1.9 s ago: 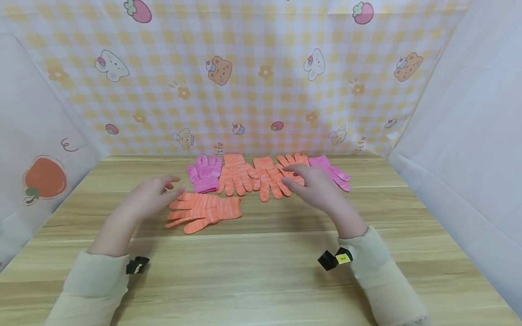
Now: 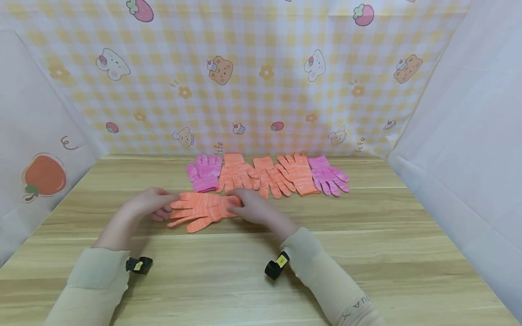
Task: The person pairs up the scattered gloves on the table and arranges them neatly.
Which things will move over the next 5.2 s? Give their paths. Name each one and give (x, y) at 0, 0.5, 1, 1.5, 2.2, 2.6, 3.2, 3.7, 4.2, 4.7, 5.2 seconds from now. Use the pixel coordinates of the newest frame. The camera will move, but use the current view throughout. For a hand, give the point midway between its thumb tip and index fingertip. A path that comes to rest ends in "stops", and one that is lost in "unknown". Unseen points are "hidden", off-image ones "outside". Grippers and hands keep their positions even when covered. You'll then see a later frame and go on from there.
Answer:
orange knit glove: (207, 208) (208, 209) (208, 209) (208, 209) (209, 211) (209, 213) (208, 211) (208, 203) (212, 199) (216, 196) (219, 195)
left hand: (171, 199) (175, 200) (180, 203) (181, 203) (180, 205) (181, 203) (180, 198) (179, 190) (179, 188) (185, 188) (188, 184)

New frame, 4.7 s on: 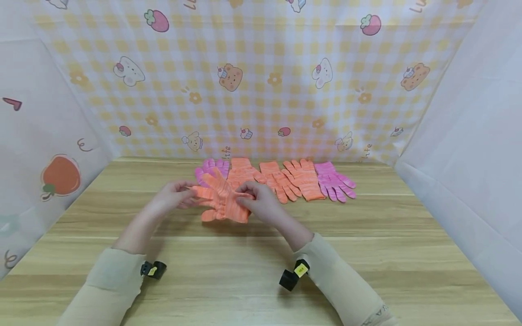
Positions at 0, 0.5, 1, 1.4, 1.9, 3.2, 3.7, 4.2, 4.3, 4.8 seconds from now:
orange knit glove: (223, 198) (227, 198) (237, 194) (242, 193) (246, 195) (252, 209) (255, 215) (255, 221) (255, 223) (255, 227)
left hand: (194, 190) (197, 186) (203, 193) (215, 195) (222, 197) (232, 201) (238, 205) (238, 205) (239, 206) (241, 211)
right hand: (232, 198) (234, 197) (243, 192) (248, 191) (253, 195) (261, 225) (264, 235) (269, 224) (270, 223) (270, 228)

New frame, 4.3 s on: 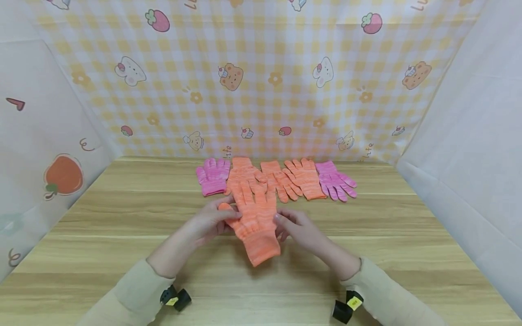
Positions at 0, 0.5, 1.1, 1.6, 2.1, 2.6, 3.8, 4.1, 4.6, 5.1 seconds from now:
orange knit glove: (255, 222) (256, 226) (256, 231) (260, 237) (263, 242) (266, 247) stops
left hand: (240, 205) (241, 210) (241, 214) (246, 216) (250, 221) (243, 221) (240, 215) (248, 223) (247, 244) (246, 251)
right hand: (271, 222) (271, 227) (271, 228) (274, 231) (276, 236) (278, 240) (282, 244) (280, 242) (276, 250) (276, 256)

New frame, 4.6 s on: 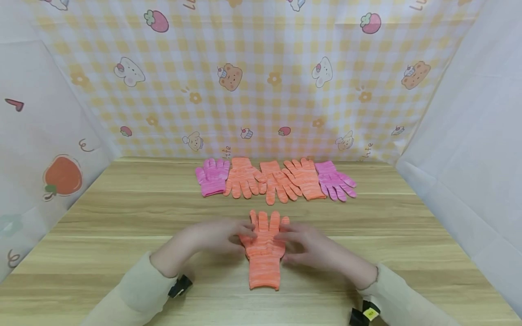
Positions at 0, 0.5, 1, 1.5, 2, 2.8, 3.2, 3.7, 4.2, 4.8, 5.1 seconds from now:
left hand: (247, 245) (245, 251) (244, 253) (246, 251) (247, 237) (243, 195) (234, 180) (228, 169) stops
right hand: (275, 250) (275, 256) (275, 257) (276, 255) (279, 241) (274, 203) (269, 182) (267, 168) (263, 165) (257, 170) (256, 170)

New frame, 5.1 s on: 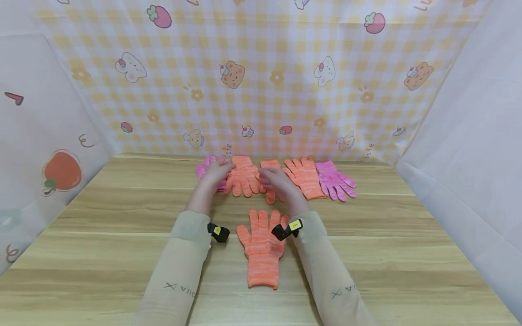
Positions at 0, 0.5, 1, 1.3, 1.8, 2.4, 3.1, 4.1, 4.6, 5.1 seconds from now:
orange knit glove: (244, 175) (244, 175) (244, 174) (245, 174) (246, 174) (248, 174) (249, 173) (251, 166) (254, 163) (256, 166)
left hand: (229, 164) (228, 164) (226, 163) (228, 163) (234, 170) (239, 174) (241, 170) (241, 164) (246, 163) (230, 151)
right hand: (257, 169) (256, 169) (256, 170) (255, 170) (255, 171) (255, 174) (255, 173) (256, 168) (262, 164) (266, 163)

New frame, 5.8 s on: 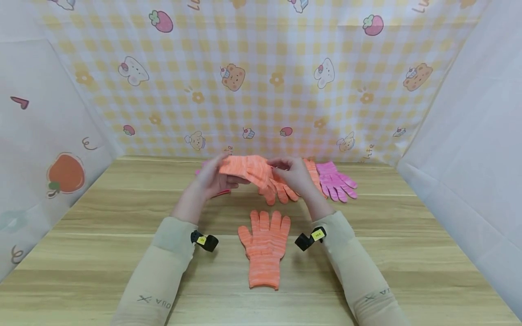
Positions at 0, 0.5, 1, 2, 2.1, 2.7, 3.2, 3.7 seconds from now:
orange knit glove: (254, 168) (251, 165) (244, 157) (238, 150) (238, 150) (242, 153) (247, 166) (256, 175)
left hand: (234, 158) (235, 163) (231, 154) (224, 145) (225, 146) (233, 154) (238, 168) (246, 181)

